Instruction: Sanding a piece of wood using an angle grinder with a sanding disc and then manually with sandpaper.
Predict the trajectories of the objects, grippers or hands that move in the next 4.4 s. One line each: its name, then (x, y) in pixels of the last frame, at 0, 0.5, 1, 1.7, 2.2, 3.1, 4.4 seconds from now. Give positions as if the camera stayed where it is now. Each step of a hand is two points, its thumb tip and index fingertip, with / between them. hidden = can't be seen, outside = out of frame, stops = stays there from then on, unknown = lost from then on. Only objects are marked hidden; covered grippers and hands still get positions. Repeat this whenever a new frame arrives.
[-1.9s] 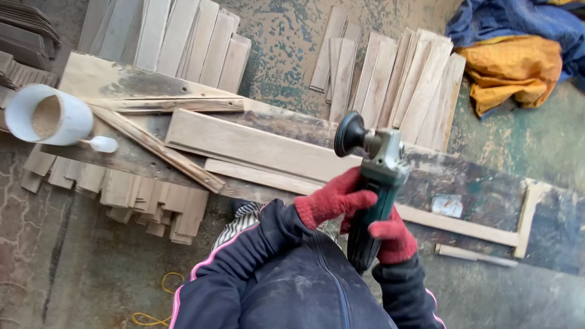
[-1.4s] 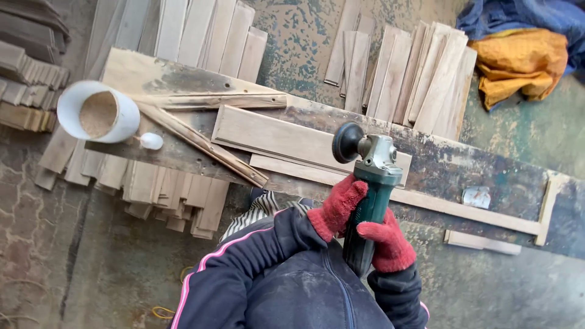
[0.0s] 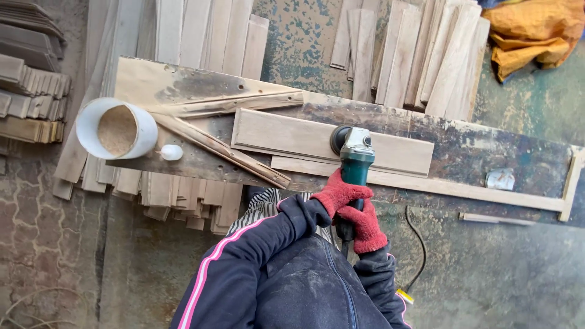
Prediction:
teal angle grinder with sanding disc: (354, 174) (340, 170) (318, 165) (296, 161) (335, 171) (333, 171) (322, 171)
left hand: (371, 191)/(354, 175) (357, 188)/(342, 171) (338, 181)/(323, 165) (311, 173)/(299, 161) (350, 188)/(337, 171) (350, 183)/(336, 171) (342, 183)/(327, 175)
right hand: (331, 209)/(344, 199) (318, 207)/(329, 195) (299, 206)/(311, 193) (281, 203)/(293, 188) (315, 207)/(326, 196) (320, 210)/(330, 197) (313, 213)/(322, 196)

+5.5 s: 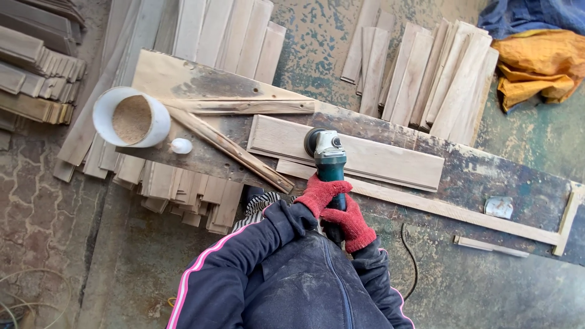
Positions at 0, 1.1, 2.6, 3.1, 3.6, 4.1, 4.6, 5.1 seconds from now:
teal angle grinder with sanding disc: (330, 175) (297, 159) (299, 160) (293, 154) (350, 172) (337, 173) (296, 163) (318, 169)
left hand: (350, 184)/(333, 175) (311, 163)/(302, 158) (312, 163)/(304, 157) (306, 158)/(299, 151) (364, 186)/(351, 173) (355, 186)/(342, 174) (311, 169)/(303, 163) (336, 170)/(326, 163)
right hand: (319, 213)/(328, 201) (289, 200)/(298, 187) (287, 200)/(296, 187) (284, 192)/(293, 181) (322, 208)/(334, 199) (316, 213)/(328, 200) (289, 204)/(299, 190) (305, 209)/(316, 198)

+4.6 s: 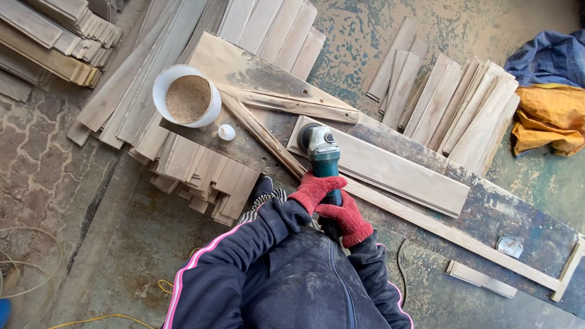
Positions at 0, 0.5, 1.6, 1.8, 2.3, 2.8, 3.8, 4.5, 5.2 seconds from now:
teal angle grinder with sanding disc: (325, 170) (347, 181) (322, 172) (321, 170) (336, 169) (365, 185) (323, 167) (361, 179) (338, 173)
left hand: (339, 179)/(330, 172) (365, 184)/(353, 176) (342, 172)/(330, 165) (342, 171)/(328, 163) (353, 168)/(343, 163) (382, 193)/(372, 185) (344, 166)/(333, 160) (378, 184)/(368, 175) (352, 174)/(343, 168)
right hand: (315, 209)/(324, 197) (330, 217)/(340, 209) (312, 212)/(322, 202) (311, 209)/(320, 200) (319, 206)/(330, 198) (344, 218)/(353, 212) (312, 204)/(321, 198) (333, 209)/(344, 206) (319, 209)/(328, 203)

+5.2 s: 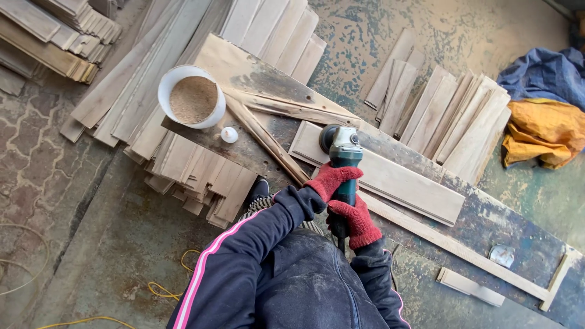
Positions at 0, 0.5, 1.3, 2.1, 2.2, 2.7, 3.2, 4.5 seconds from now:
teal angle grinder with sanding disc: (345, 171) (329, 161) (394, 193) (339, 170) (332, 168) (357, 179) (390, 199) (320, 169)
left hand: (359, 172)/(349, 167) (347, 160)/(338, 156) (407, 197)/(394, 187) (351, 173)/(342, 168) (347, 171)/(337, 165) (373, 184)/(363, 176) (403, 206)/(390, 195) (341, 175)/(326, 168)
right hand: (325, 205)/(334, 200) (316, 196)/(325, 191) (373, 216)/(379, 215) (317, 203)/(327, 197) (311, 201)/(322, 195) (336, 206)/(347, 203) (362, 220)/(370, 220) (304, 206)/(315, 196)

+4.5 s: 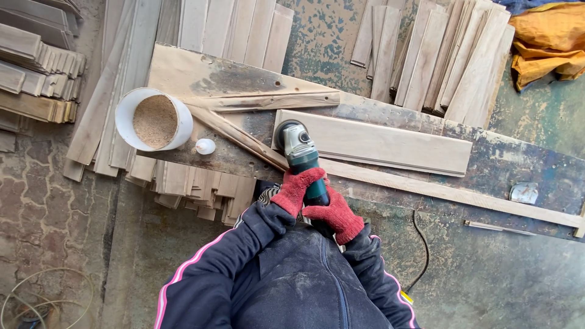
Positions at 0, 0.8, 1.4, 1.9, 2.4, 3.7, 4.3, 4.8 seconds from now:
teal angle grinder with sanding disc: (307, 169) (372, 168) (313, 163) (315, 160) (384, 179) (307, 170) (373, 175) (357, 174)
left hand: (329, 172)/(315, 164) (387, 169)/(374, 161) (329, 162)/(321, 156) (336, 157)/(324, 152) (401, 186)/(395, 176) (331, 171)/(319, 163) (390, 180)/(377, 169) (376, 181)/(362, 171)
right hand: (298, 213)/(309, 198) (351, 206)/(360, 199) (299, 203)/(310, 194) (303, 201)/(315, 192) (370, 215)/(368, 209) (289, 211)/(302, 198) (348, 207)/(357, 204) (337, 207)/(347, 203)

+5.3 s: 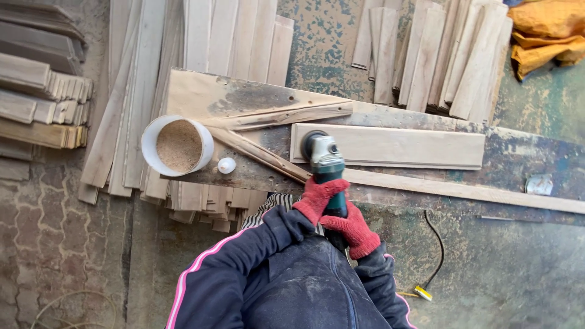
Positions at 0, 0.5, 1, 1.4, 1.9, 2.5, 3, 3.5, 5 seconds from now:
teal angle grinder with sanding disc: (329, 179) (332, 177) (385, 184) (356, 188) (316, 176) (420, 165) (380, 162) (388, 171) (434, 190)
left hand: (349, 184)/(336, 175) (354, 180)/(339, 171) (405, 188)/(388, 176) (376, 190)/(361, 180) (343, 167)/(322, 166) (437, 168)/(420, 160) (394, 162)/(380, 156) (418, 173)/(392, 165) (449, 192)/(427, 181)
right hand: (313, 221)/(325, 208) (323, 217)/(332, 203) (363, 220)/(373, 216) (343, 228)/(352, 216) (315, 218)/(321, 199) (403, 199)/(409, 195) (375, 202)/(381, 192) (377, 209)/(384, 201) (420, 224)/(424, 218)

